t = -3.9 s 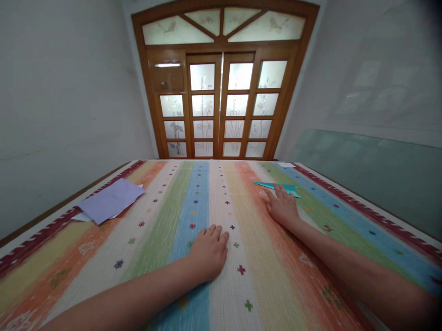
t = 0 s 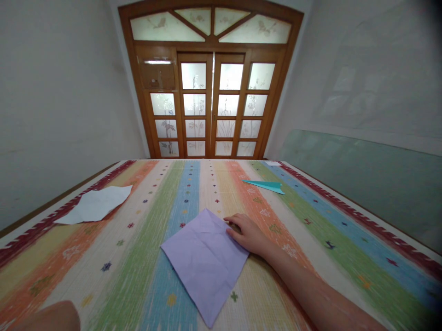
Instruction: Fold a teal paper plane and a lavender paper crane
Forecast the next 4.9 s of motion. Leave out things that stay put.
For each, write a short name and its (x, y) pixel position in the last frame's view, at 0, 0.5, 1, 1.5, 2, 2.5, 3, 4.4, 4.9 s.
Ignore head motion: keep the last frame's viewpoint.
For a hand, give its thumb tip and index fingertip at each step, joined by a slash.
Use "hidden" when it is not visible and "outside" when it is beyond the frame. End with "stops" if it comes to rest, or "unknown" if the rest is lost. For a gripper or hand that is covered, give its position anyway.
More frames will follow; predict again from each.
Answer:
lavender origami paper: (206, 259) (208, 260) (219, 256) (215, 254) (214, 229) (212, 234) (214, 236) (208, 224) (212, 221)
right hand: (229, 230)/(225, 222) (229, 232)/(224, 223) (231, 226)/(230, 226) (232, 218)/(229, 217) (235, 218)/(230, 209) (239, 218)/(234, 216) (235, 219)/(231, 209) (234, 220)/(233, 206) (240, 213)/(240, 199)

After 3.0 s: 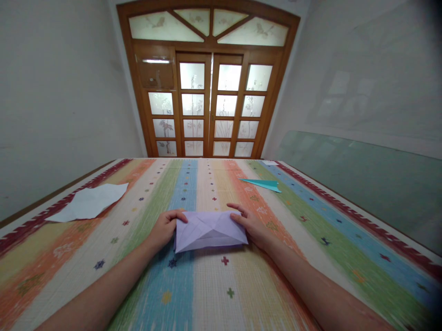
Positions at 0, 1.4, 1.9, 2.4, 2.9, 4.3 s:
lavender origami paper: (210, 230) (205, 219) (209, 216) (207, 215) (206, 215) (203, 203)
left hand: (183, 221)/(186, 223) (182, 210)/(181, 208) (184, 212)/(183, 211) (184, 212)/(184, 208) (183, 212)/(183, 206) (176, 204)/(178, 201)
right hand: (232, 215)/(228, 206) (230, 216)/(230, 203) (237, 209)/(237, 196) (230, 217)/(228, 209) (232, 215)/(230, 205) (249, 199)/(240, 207)

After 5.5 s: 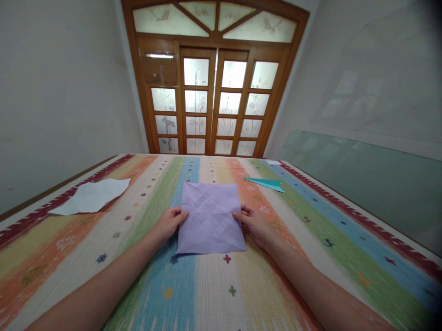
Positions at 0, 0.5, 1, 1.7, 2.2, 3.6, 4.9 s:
lavender origami paper: (211, 218) (210, 216) (205, 241) (203, 262) (212, 221) (209, 229) (208, 244)
left hand: (190, 211)/(192, 214) (188, 211)/(189, 210) (187, 216)/(191, 214) (182, 209)/(195, 211) (191, 215)/(190, 217) (188, 218)/(182, 214) (204, 226)/(195, 232)
right hand: (233, 214)/(234, 210) (235, 214)/(233, 210) (245, 201)/(235, 204) (227, 232)/(222, 233) (234, 212)/(232, 211) (233, 217)/(232, 217) (226, 218)/(222, 217)

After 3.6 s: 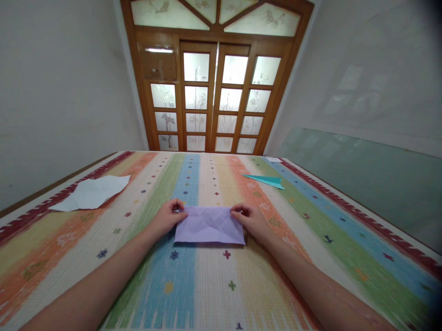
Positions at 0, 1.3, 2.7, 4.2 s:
lavender origami paper: (209, 225) (208, 240) (199, 234) (208, 239)
left hand: (188, 214)/(182, 211) (205, 222)/(195, 228) (197, 219)/(193, 224) (210, 273)/(227, 258)
right hand: (233, 213)/(232, 213) (226, 214)/(222, 213) (229, 212)/(231, 222) (223, 228)/(214, 216)

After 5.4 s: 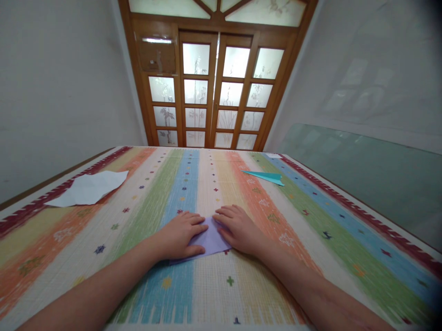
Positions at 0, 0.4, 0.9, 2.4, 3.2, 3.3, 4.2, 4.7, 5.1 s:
lavender origami paper: (209, 238) (205, 238) (203, 237) (197, 239) (206, 231) (205, 233) (205, 238) (201, 239) (201, 239)
left hand: (204, 253)/(211, 229) (199, 248)/(198, 234) (189, 240)/(174, 237) (184, 228)/(182, 220) (184, 208)/(187, 207) (184, 211)/(187, 206) (203, 246)/(205, 220) (198, 237)/(203, 219) (198, 237)/(203, 219)
right hand: (221, 229)/(213, 219) (218, 235)/(208, 223) (225, 231)/(223, 221) (217, 250)/(204, 237) (228, 215)/(224, 205) (227, 217)/(222, 207) (223, 238)/(212, 234) (214, 253)/(206, 247) (212, 255)/(204, 250)

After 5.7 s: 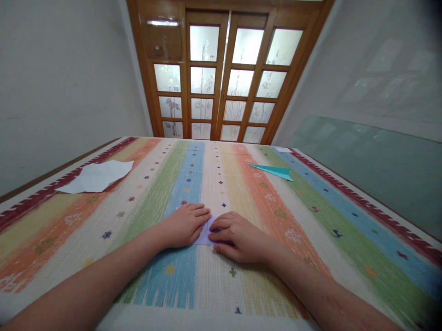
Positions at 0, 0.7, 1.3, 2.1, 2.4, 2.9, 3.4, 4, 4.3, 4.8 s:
lavender origami paper: (206, 232) (206, 231) (211, 232) (212, 231) (213, 231) (214, 232) (214, 231) (210, 229) (209, 231) (212, 200)
left hand: (206, 228)/(215, 218) (206, 236)/(214, 221) (207, 234)/(216, 223) (210, 241)/(214, 214) (210, 240)/(213, 213) (210, 241)/(213, 213) (210, 241)/(212, 209) (209, 227)/(207, 211) (208, 224)/(206, 210) (210, 222)/(206, 224)
right hand: (216, 251)/(211, 246) (217, 244)/(209, 242) (224, 236)/(217, 235) unknown

